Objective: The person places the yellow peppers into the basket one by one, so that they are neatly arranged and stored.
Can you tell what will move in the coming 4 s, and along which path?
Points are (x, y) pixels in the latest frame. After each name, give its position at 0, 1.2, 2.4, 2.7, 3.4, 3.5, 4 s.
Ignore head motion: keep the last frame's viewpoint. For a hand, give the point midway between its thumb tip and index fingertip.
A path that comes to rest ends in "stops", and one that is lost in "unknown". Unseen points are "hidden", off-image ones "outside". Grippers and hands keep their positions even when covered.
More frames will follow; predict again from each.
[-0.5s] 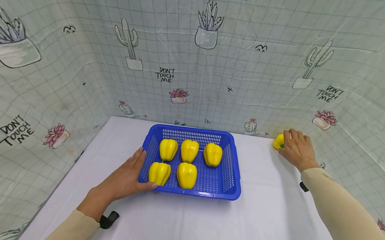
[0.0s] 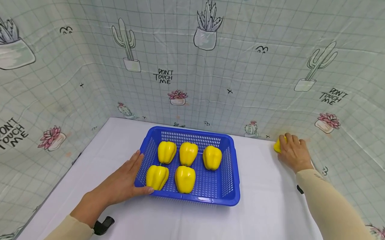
yellow bell pepper: (282, 146) (281, 150) (275, 156) (275, 157) (275, 162) stops
right hand: (281, 144) (279, 150) (275, 155) (274, 157) (276, 162) (278, 163) (276, 158)

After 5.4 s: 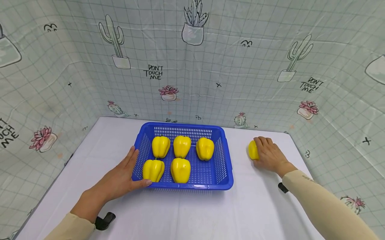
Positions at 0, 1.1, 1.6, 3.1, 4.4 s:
yellow bell pepper: (256, 150) (248, 147) (244, 145) (212, 155) hidden
right hand: (255, 149) (247, 145) (243, 144) (210, 154) unknown

